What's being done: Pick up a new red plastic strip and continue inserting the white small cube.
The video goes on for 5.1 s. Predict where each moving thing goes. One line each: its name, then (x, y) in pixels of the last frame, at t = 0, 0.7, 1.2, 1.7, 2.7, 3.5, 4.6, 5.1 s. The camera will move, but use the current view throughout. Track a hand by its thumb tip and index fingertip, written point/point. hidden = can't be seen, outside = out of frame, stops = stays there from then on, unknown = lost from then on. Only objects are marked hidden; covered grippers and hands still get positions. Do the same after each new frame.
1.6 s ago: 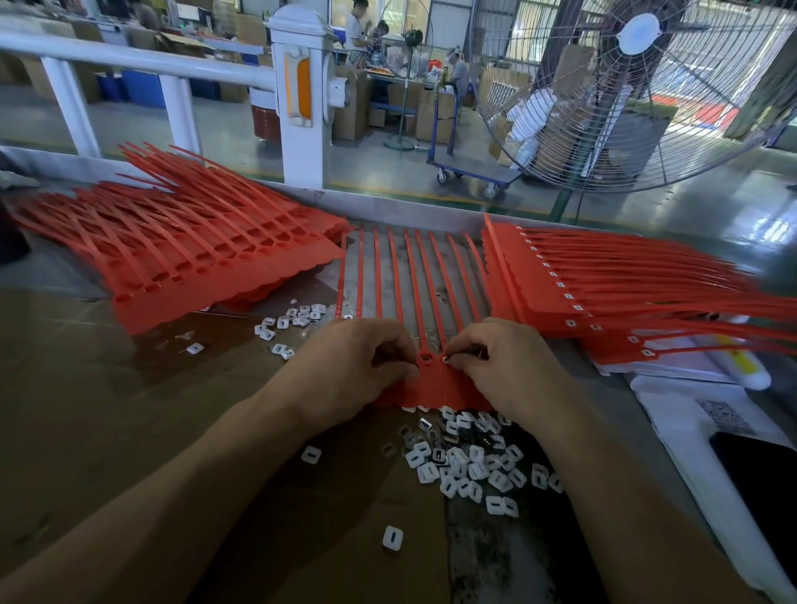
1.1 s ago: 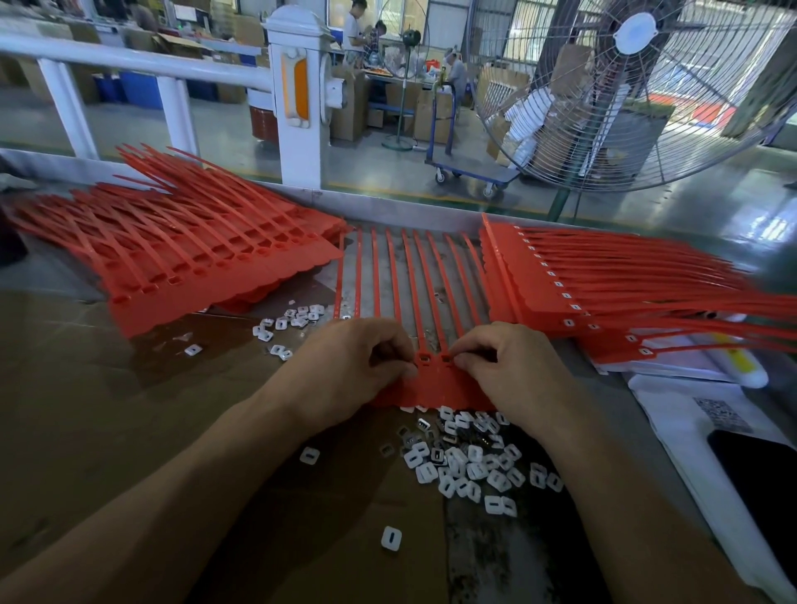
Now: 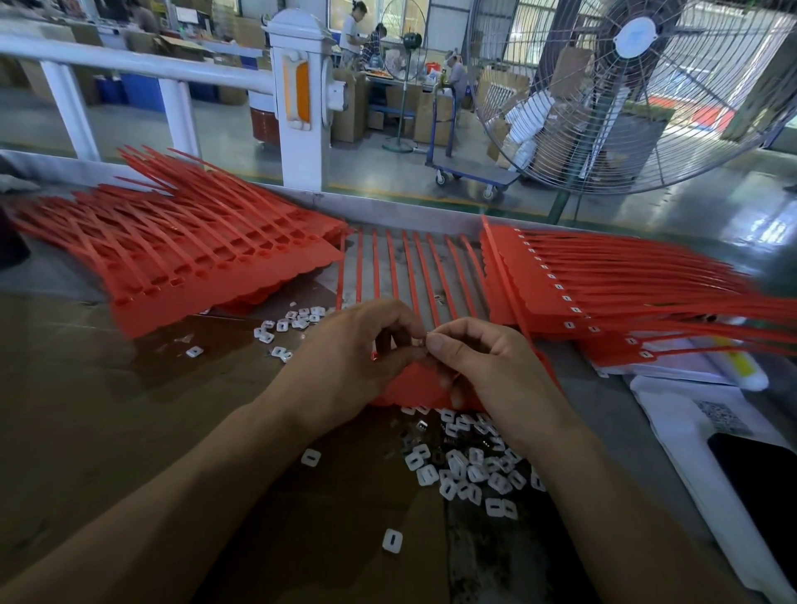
small metal clip: (421, 341) (425, 339) (474, 331) (471, 361) (468, 359) hidden (469, 361) (469, 361)
left hand: (424, 354)/(424, 340) (426, 349)/(424, 340) (396, 340)/(407, 339) (397, 357)/(410, 349) stops
right hand: (428, 335)/(423, 344) (432, 330)/(424, 343) (480, 317)/(476, 328) (474, 343)/(476, 361) (468, 348)/(478, 354) (429, 400)/(432, 395) (381, 446)/(377, 434) (405, 405)/(407, 404)

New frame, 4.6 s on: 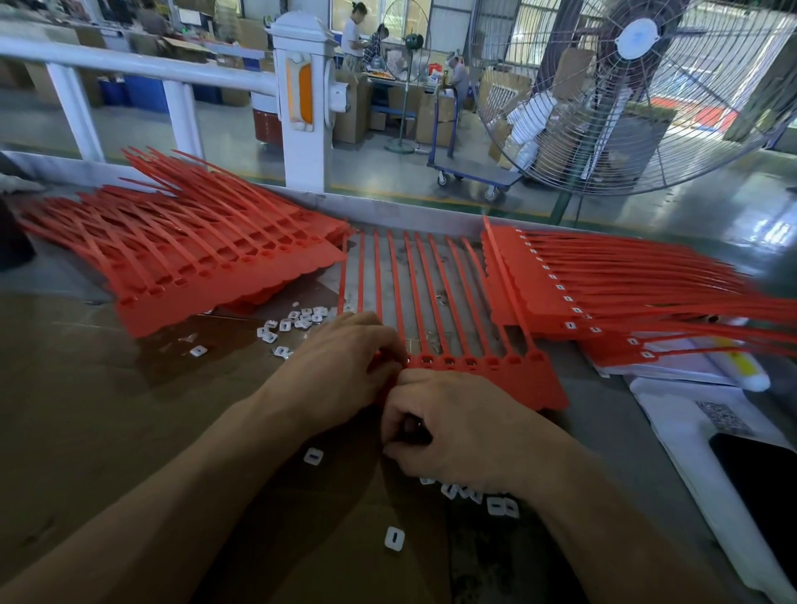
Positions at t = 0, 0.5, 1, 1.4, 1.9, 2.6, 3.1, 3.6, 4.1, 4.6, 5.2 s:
small metal clip: hidden hidden hidden (407, 418) (428, 348) (424, 341) (449, 332) (492, 356) (491, 362) stops
left hand: (402, 359)/(411, 353) (402, 360)/(410, 353) (401, 360)/(410, 351) (401, 361)/(410, 351) (424, 359)/(429, 355) (427, 340)/(428, 352) (420, 335)/(422, 345) (424, 385)/(417, 344) stops
right hand: (383, 447)/(379, 435) (407, 407)/(409, 406) (406, 425)/(407, 414) (399, 417)/(402, 416) (433, 346)/(431, 352) (429, 345)/(425, 331) (450, 335)/(448, 322) (492, 354)/(491, 347) (494, 363)/(488, 356) (496, 359)/(482, 352) (497, 356)/(484, 356)

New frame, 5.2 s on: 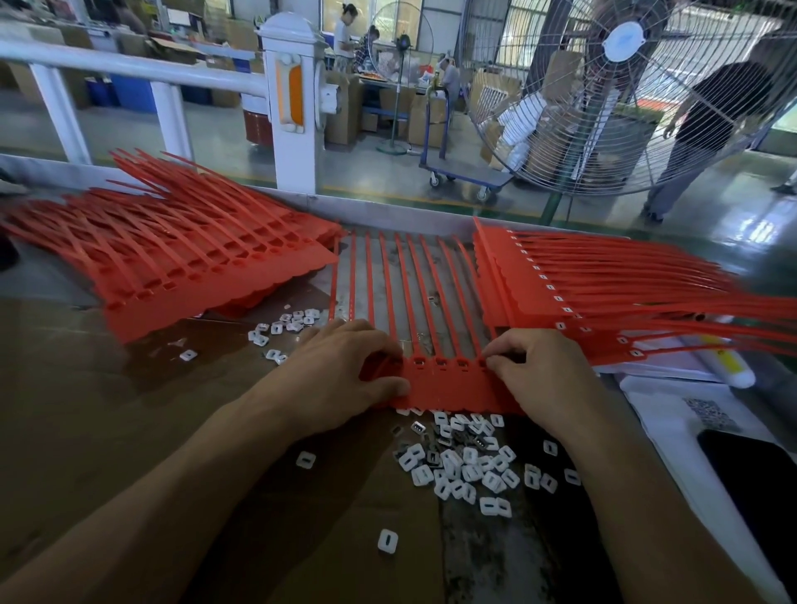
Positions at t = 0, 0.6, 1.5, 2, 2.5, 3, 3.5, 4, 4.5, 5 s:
small metal clip: (418, 427) (416, 426) (415, 426) (416, 423) (417, 422) (417, 422) (413, 354) (414, 348) (415, 345) (476, 325)
left hand: (412, 382)/(407, 346) (411, 407)/(407, 342) (403, 381)/(401, 344) (401, 374)/(400, 342) (402, 375)/(401, 341) (404, 373)/(402, 343) (408, 357)/(411, 342) (410, 345)/(413, 354) (407, 336)/(408, 357) (400, 358)/(400, 353)
right hand: (488, 354)/(475, 355) (417, 424)/(409, 417) (419, 426)/(416, 421) (418, 423)/(417, 418) (414, 423)/(418, 416) (418, 422)/(418, 415) (421, 359)/(416, 350) (417, 351)/(412, 336) (419, 352)/(411, 335) (477, 326)/(475, 317)

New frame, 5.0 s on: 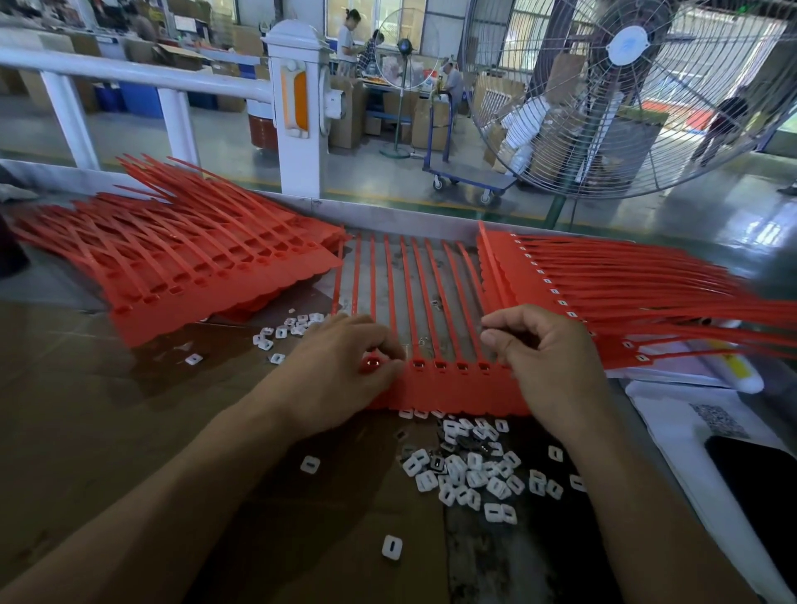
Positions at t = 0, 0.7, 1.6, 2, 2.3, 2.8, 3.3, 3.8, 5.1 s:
small metal clip: (481, 330) (503, 362) (500, 367) (500, 368) (502, 369) hidden hidden hidden hidden
small metal clip: (401, 436) (401, 436) (401, 436) (401, 436) (401, 436) (401, 436) (398, 434) (396, 435) (415, 358)
left hand: (404, 363)/(404, 358) (405, 381)/(406, 355) (403, 382)/(402, 358) (403, 381)/(403, 358) (404, 381)/(403, 357) (399, 376)/(404, 358) (402, 375)/(404, 357) (400, 376)/(404, 359) (414, 353)/(416, 368)
right hand: (482, 331)/(480, 322) (506, 362)/(500, 358) (505, 364)/(491, 359) (507, 364)/(492, 356) (510, 361)/(495, 356) (440, 387)/(433, 379) (388, 436)/(407, 424) (387, 434)/(396, 429) (414, 367)/(421, 357)

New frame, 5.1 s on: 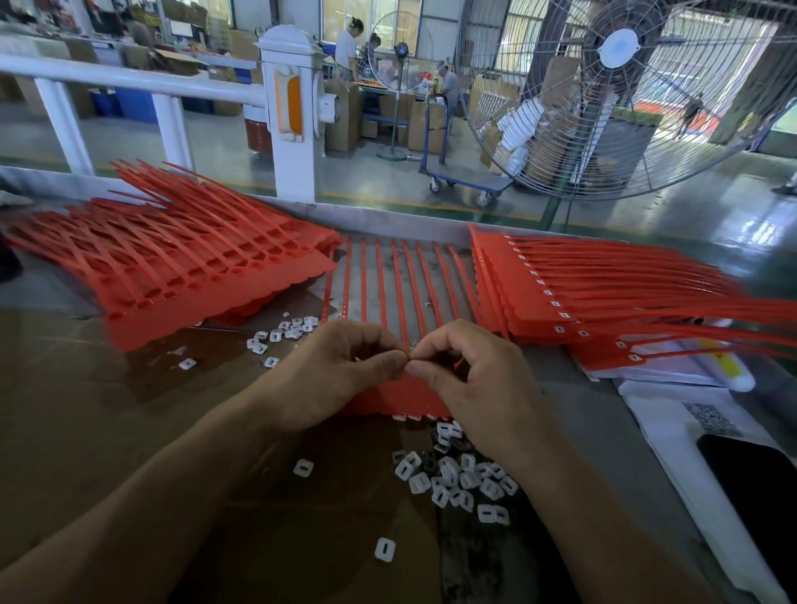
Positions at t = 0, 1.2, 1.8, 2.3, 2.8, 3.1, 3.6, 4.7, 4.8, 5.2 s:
red plastic seal strip: (410, 339) (410, 339) (410, 339) (410, 339) (409, 355) (410, 354) (426, 351) stops
small metal clip: (407, 360) (517, 362) (514, 368) (517, 367) hidden hidden hidden hidden hidden hidden
left hand: (406, 354)/(408, 369) (406, 392)/(408, 357) (404, 393)/(406, 356) (403, 393)/(405, 354) (404, 394)/(405, 355) (403, 392)/(405, 355) (405, 394)/(408, 360) (402, 384)/(408, 358) stops
right hand: (405, 368)/(412, 359) (521, 345)/(515, 357) (512, 356)/(515, 369) (518, 352)/(520, 361) (519, 344)/(518, 352) (520, 337)/(519, 342) (548, 323)/(545, 324) (471, 445)/(470, 426) (469, 444)/(467, 424) (471, 443)/(478, 431)

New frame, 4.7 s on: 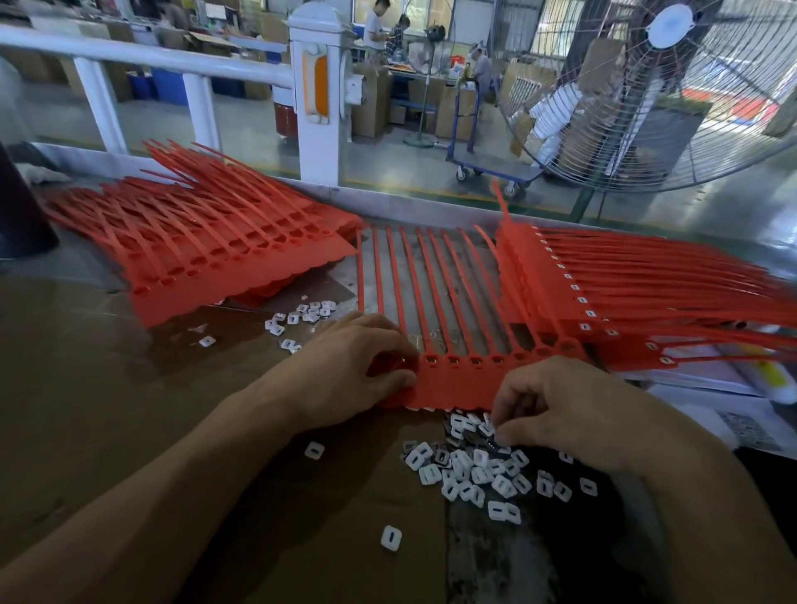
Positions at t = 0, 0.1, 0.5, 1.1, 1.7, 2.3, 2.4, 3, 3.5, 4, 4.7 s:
red plastic seal strip: (451, 344) (452, 343) (448, 344) (443, 343) (430, 334) stops
small white slotted cube: (494, 435) (493, 432) (495, 434) (468, 372) (433, 363) (427, 355) (412, 344) (362, 355) (363, 359) stops
left hand: (417, 373)/(425, 347) (417, 371)/(425, 347) (415, 370)/(422, 350) (423, 363)/(432, 345) (438, 369)/(437, 353) (432, 363)/(427, 350) (415, 347)/(409, 341) (363, 354)/(363, 350) (362, 356)/(365, 351) (376, 346)/(350, 355) (367, 346)/(352, 356)
right hand: (485, 438)/(485, 419) (482, 437)/(482, 417) (485, 436)/(493, 425) (467, 366)/(464, 363) (438, 357)/(442, 314) (433, 350)/(429, 335) (430, 349)/(428, 338) (428, 359)/(426, 359) (422, 367)/(420, 363) (419, 371)/(418, 364) (404, 403)/(406, 373)

